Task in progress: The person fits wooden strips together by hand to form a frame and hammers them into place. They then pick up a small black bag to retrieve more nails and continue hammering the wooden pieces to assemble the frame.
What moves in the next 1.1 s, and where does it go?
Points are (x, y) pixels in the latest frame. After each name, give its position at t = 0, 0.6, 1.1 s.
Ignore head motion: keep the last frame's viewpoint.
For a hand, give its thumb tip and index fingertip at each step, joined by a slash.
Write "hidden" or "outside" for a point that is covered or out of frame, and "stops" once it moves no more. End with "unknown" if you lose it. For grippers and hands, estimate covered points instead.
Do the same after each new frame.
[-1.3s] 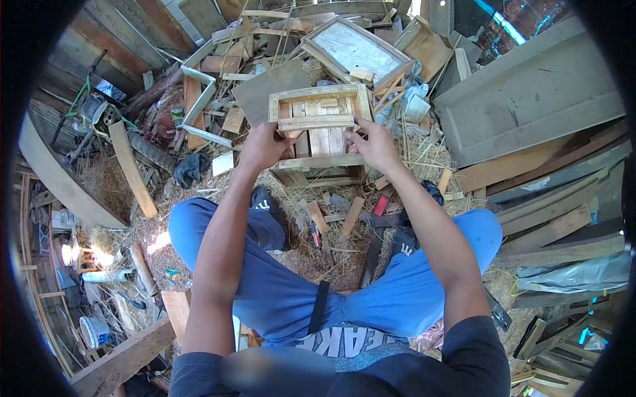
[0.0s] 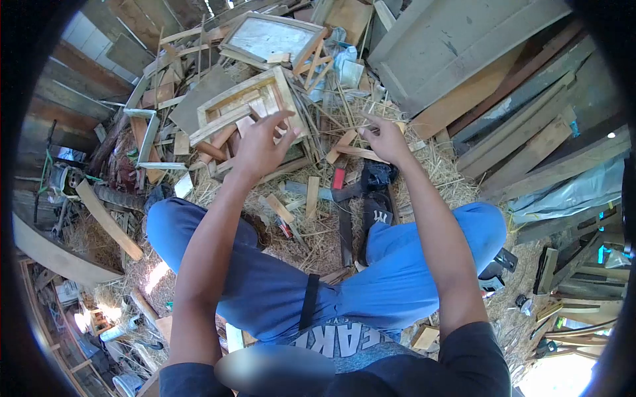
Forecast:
short thin wooden strip: (362, 153) (362, 151) (372, 133)
left hand: (295, 126)/(289, 110) (314, 171)/(310, 160) (310, 172)/(308, 164)
right hand: (360, 129)/(363, 111) (361, 153)/(359, 142) (373, 132)/(367, 136)

